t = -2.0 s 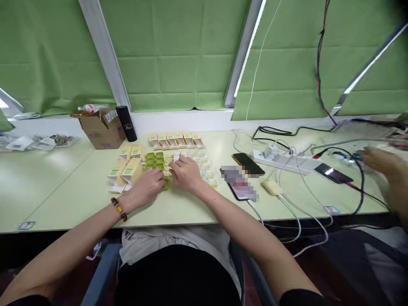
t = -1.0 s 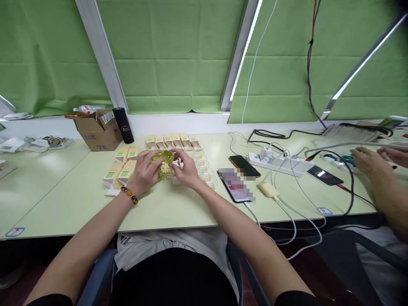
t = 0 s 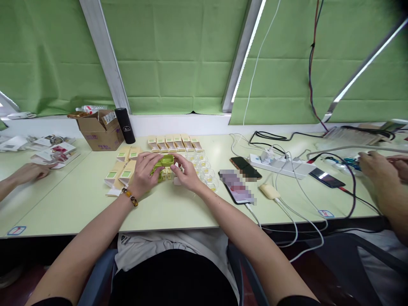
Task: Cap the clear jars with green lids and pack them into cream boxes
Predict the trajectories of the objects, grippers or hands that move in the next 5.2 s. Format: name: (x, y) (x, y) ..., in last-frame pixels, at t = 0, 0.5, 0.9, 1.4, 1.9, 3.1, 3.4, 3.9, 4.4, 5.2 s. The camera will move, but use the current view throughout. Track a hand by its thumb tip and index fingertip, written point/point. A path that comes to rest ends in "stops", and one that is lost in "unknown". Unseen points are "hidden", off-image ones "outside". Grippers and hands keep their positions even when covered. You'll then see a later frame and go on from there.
green square lid: (167, 160) (165, 160) (164, 158) (163, 157) (163, 158) (167, 163) (160, 157) (155, 156) stops
tiny pale yellow insert: hidden hidden hidden hidden hidden hidden hidden hidden (168, 175) (171, 166)
left hand: (162, 166)/(163, 157) (162, 164)/(161, 159) (160, 161)/(159, 158) (158, 160)/(158, 156) (158, 159)/(158, 160) (170, 168)/(170, 157) (161, 161)/(160, 150) (155, 157)/(155, 150) stops
right hand: (170, 165)/(167, 154) (168, 168)/(165, 154) (170, 167)/(165, 153) (171, 168)/(164, 154) (171, 168)/(165, 155) (172, 168)/(168, 158) (176, 165)/(171, 162) (173, 181)/(171, 183) (174, 177)/(170, 179) (173, 166)/(166, 166)

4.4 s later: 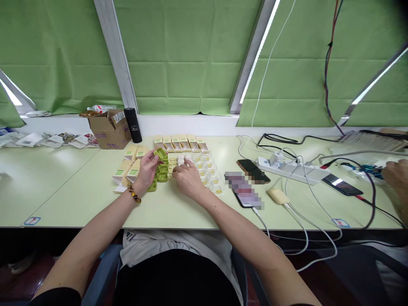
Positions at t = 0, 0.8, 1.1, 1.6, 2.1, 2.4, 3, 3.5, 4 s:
green square lid: (161, 154) (163, 156) (164, 157) (169, 160) (171, 163) (173, 166) (173, 168) (173, 167) (173, 163)
tiny pale yellow insert: (173, 174) (177, 166) (179, 158) (182, 157) (176, 164) hidden hidden hidden hidden
left hand: (160, 155)/(161, 150) (161, 156)/(163, 151) (163, 158)/(167, 152) (166, 162)/(172, 155) (169, 166)/(175, 158) (172, 168)/(178, 161) (173, 169)/(178, 163) (173, 169)/(178, 162) (176, 168)/(174, 156)
right hand: (179, 176)/(175, 178) (179, 166)/(173, 166) (186, 162)/(178, 157) (185, 158)/(183, 155) (177, 165)/(174, 164) (178, 165)/(175, 167) (175, 166)/(174, 169) (176, 167)/(173, 169) (175, 168)/(173, 156)

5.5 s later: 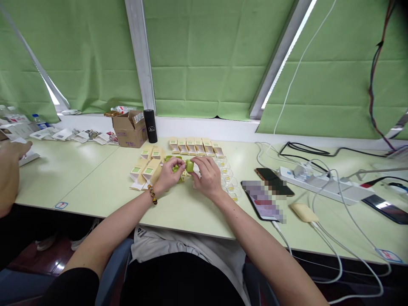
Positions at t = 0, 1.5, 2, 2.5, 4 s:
left hand: (187, 165)/(185, 167) (182, 161)/(182, 162) (188, 168)/(188, 155) (187, 169)/(190, 158) (188, 171)/(190, 159)
right hand: (192, 170)/(189, 160) (193, 168)/(192, 157) (193, 167)/(187, 152) (193, 171)/(192, 161) (193, 172)/(189, 167)

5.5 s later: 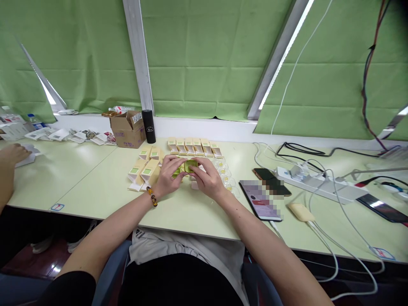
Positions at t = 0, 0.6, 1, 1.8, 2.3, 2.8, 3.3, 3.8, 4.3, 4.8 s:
green square lid: (190, 166) (184, 163) (186, 168) (190, 165) (188, 165) (180, 156) (178, 155) (175, 154) (177, 156) (178, 156)
small translucent white jar: (194, 184) (194, 184) (194, 184) (194, 184) (194, 184) (194, 184) (195, 184) (192, 156) (197, 159) (195, 161)
left hand: (187, 172)/(189, 160) (183, 166)/(182, 171) (179, 165)/(179, 177) (191, 174)/(190, 159) (191, 172)/(188, 159) (181, 161)/(180, 150) (179, 160)/(177, 149) (177, 158)/(175, 148) (178, 160)/(176, 149) (179, 161)/(178, 150)
right hand: (192, 173)/(188, 168) (192, 174)/(189, 161) (188, 175)/(188, 161) (193, 171)/(190, 158) (193, 172)/(192, 160) (197, 174)/(197, 173) (197, 184)/(196, 180) (196, 159)/(194, 152) (198, 162)/(198, 155) (192, 167)/(195, 156)

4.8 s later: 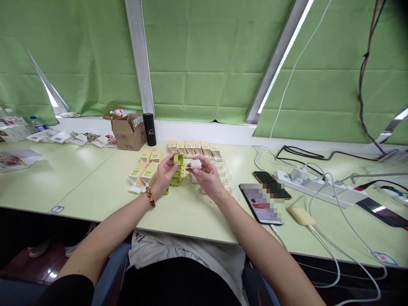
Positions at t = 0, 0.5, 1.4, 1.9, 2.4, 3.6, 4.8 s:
green square lid: (178, 159) (179, 159) (184, 165) (185, 166) (185, 164) (182, 168) (184, 168)
small translucent white jar: (196, 164) (197, 163) (191, 165) (191, 166) (191, 164) (186, 168) (188, 170)
left hand: (180, 163)/(179, 153) (180, 164)/(179, 153) (187, 171)/(186, 158) (188, 172)/(187, 159) (188, 172)/(186, 158) (185, 166)/(186, 168) (190, 170)/(192, 167)
right hand: (193, 170)/(195, 159) (198, 168)/(198, 156) (190, 168)/(194, 163) (190, 168)/(193, 163) (189, 167)/(192, 163) (188, 171)/(185, 162) (190, 173)/(185, 165)

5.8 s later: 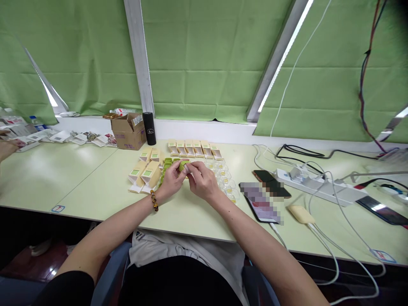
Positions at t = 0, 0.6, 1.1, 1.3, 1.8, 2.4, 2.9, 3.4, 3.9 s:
green square lid: (182, 167) (182, 168) (182, 168) (181, 168) (186, 171) (191, 167) (186, 165) (184, 162) (183, 162)
left hand: (188, 167)/(189, 161) (191, 169)/(189, 169) (190, 169)/(189, 170) (190, 168)/(189, 170) (181, 162)/(192, 169) (186, 169)/(186, 156) (189, 171)/(187, 160) (188, 168)/(184, 156) (183, 165)/(183, 157)
right hand: (188, 172)/(183, 164) (188, 173)/(183, 160) (187, 173)/(183, 161) (187, 172)/(184, 161) (186, 173)/(189, 163) (191, 166)/(192, 161) (195, 164)/(189, 163) (187, 173)/(187, 162) (195, 165)/(196, 158)

